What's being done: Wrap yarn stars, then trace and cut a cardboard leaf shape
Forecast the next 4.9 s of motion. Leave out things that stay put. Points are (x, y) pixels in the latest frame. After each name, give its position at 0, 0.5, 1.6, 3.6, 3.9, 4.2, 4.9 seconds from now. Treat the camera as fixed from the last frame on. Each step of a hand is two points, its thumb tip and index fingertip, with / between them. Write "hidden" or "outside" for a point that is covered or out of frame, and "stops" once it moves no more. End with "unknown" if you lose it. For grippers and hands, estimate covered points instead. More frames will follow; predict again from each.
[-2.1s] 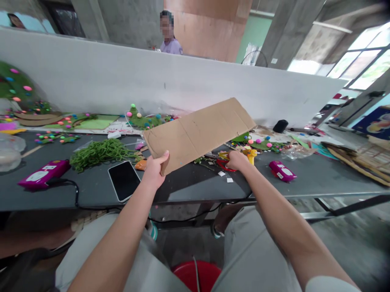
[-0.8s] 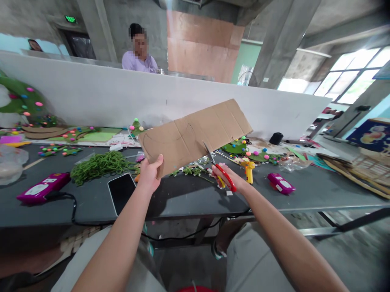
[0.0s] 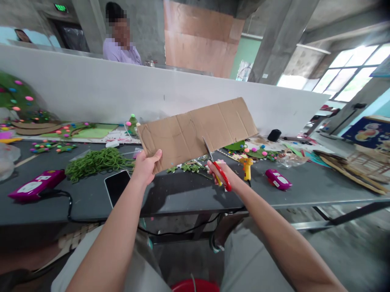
brown cardboard with traced leaf outline: (197, 133) (198, 135) (195, 139) (187, 135) (191, 139) (188, 137) (191, 140)
red and yellow scissors: (215, 165) (214, 163) (211, 164) hidden (200, 162) stops
left hand: (165, 150)/(160, 145) (166, 151)/(162, 147) (164, 152)/(160, 148) (183, 146)/(179, 148) (186, 149)/(184, 150) (184, 149)/(182, 149) (184, 150)/(185, 151)

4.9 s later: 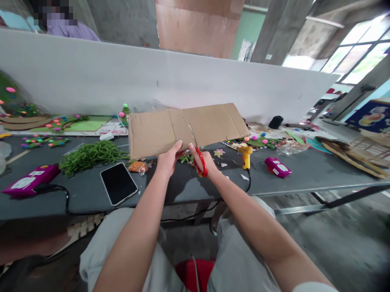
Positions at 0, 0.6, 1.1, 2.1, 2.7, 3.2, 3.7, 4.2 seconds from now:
brown cardboard with traced leaf outline: (186, 129) (184, 131) (181, 133) (129, 115) (168, 122) (176, 125) (179, 126) (181, 129)
red and yellow scissors: (197, 150) (195, 152) (193, 153) (206, 147) (204, 149) (205, 149) (202, 148) (199, 148)
left hand: (179, 140)/(180, 142) (180, 140)/(178, 143) (177, 140)/(173, 141) (144, 127)/(143, 130) (174, 137)/(170, 138) (182, 143)/(178, 142) (186, 143)/(182, 142) (185, 144)/(183, 145)
right hand: (188, 145)/(194, 163) (188, 144)/(190, 163) (184, 148)/(190, 165) (201, 140)/(200, 159) (204, 137)/(201, 163) (203, 135)/(200, 160) (199, 137)/(197, 158) (190, 144)/(198, 161)

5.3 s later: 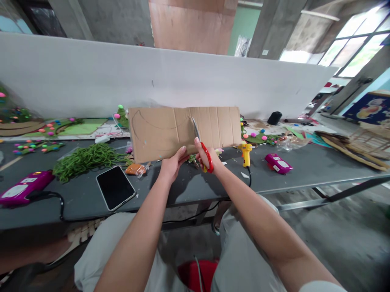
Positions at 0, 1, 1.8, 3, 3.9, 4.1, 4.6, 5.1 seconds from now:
brown cardboard with traced leaf outline: (182, 131) (183, 131) (180, 135) (162, 143) (173, 141) (172, 141) (172, 141) (177, 141)
red and yellow scissors: (202, 145) hidden (204, 138) (223, 160) (223, 165) (221, 164) (217, 158) (218, 155)
left hand: (187, 147)/(184, 144) (190, 150)/(187, 146) (193, 153)/(188, 146) (170, 159)/(165, 154) (182, 162)/(176, 156) (182, 161)/(176, 155) (180, 160)/(174, 153) (185, 158)/(179, 150)

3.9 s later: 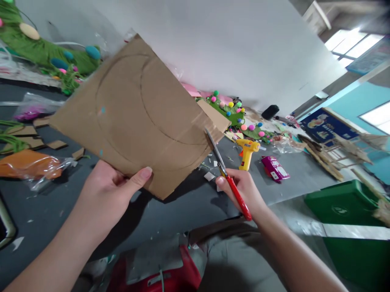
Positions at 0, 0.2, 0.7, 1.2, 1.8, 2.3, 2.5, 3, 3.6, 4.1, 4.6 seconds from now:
brown cardboard with traced leaf outline: (137, 116) (135, 116) (134, 114) (146, 118) (144, 116) (148, 119) (151, 118) (158, 125) (140, 114) (142, 117) (144, 112)
red and yellow scissors: (225, 174) (224, 172) (221, 163) (220, 156) (217, 155) (218, 153) (218, 153) (219, 153) (218, 153) (215, 156) (217, 157)
left hand: (154, 165)/(142, 147) (154, 164)/(143, 146) (150, 160)/(139, 140) (161, 158)/(149, 136) (159, 157)/(149, 137) (159, 156)/(148, 137) (157, 156)/(143, 135) (159, 158)/(144, 134) (143, 149)/(128, 130) stops
right hand: (210, 180)/(226, 189) (212, 181)/(221, 187) (205, 167)/(226, 181) (208, 158)/(216, 172) (206, 155)/(210, 171) (202, 156)/(218, 171) (203, 156)/(217, 173) (208, 152)/(211, 172) (209, 156)/(215, 171) (202, 158)/(216, 170) (206, 159)/(216, 172)

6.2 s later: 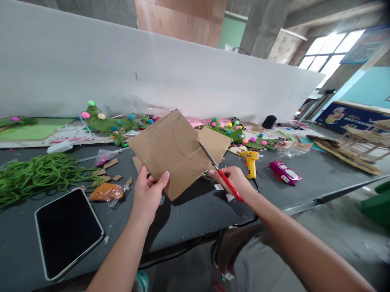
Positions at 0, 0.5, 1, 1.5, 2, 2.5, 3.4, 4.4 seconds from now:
brown cardboard with traced leaf outline: (171, 152) (175, 152) (174, 152) (178, 154) (178, 154) (177, 155) (182, 158) (186, 161)
red and yellow scissors: (219, 171) (221, 168) (219, 168) (220, 165) (220, 165) (219, 166) (222, 165) (223, 164)
left hand: (171, 171)/(160, 161) (176, 172)/(164, 161) (175, 172)/(164, 161) (178, 173)/(168, 162) (179, 174)/(168, 163) (175, 173)/(166, 162) (180, 175)/(169, 161) (184, 178)/(173, 164)
right hand: (208, 173)/(227, 182) (211, 168)/(221, 183) (209, 169)/(223, 182) (212, 167)/(221, 182) (213, 167)/(220, 181) (209, 168)/(225, 181) (215, 165)/(224, 182) (215, 162)/(225, 178)

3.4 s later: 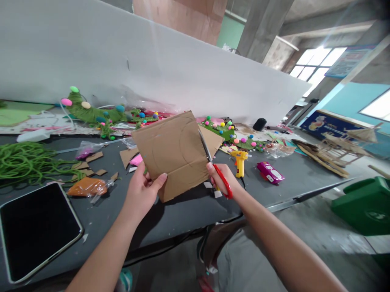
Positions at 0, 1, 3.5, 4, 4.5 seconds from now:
brown cardboard with traced leaf outline: (172, 154) (177, 158) (183, 163) (183, 167) (185, 170)
red and yellow scissors: (213, 163) (213, 162) (218, 160) (218, 158) (221, 161)
left hand: (170, 172)/(159, 157) (173, 175)/(163, 160) (178, 180)/(168, 166) (177, 181)/(169, 167) (177, 180)/(170, 164)
right hand: (206, 163)/(213, 180) (205, 160)/(214, 176) (210, 154)/(220, 172) (211, 154)/(213, 172) (215, 155)/(215, 173)

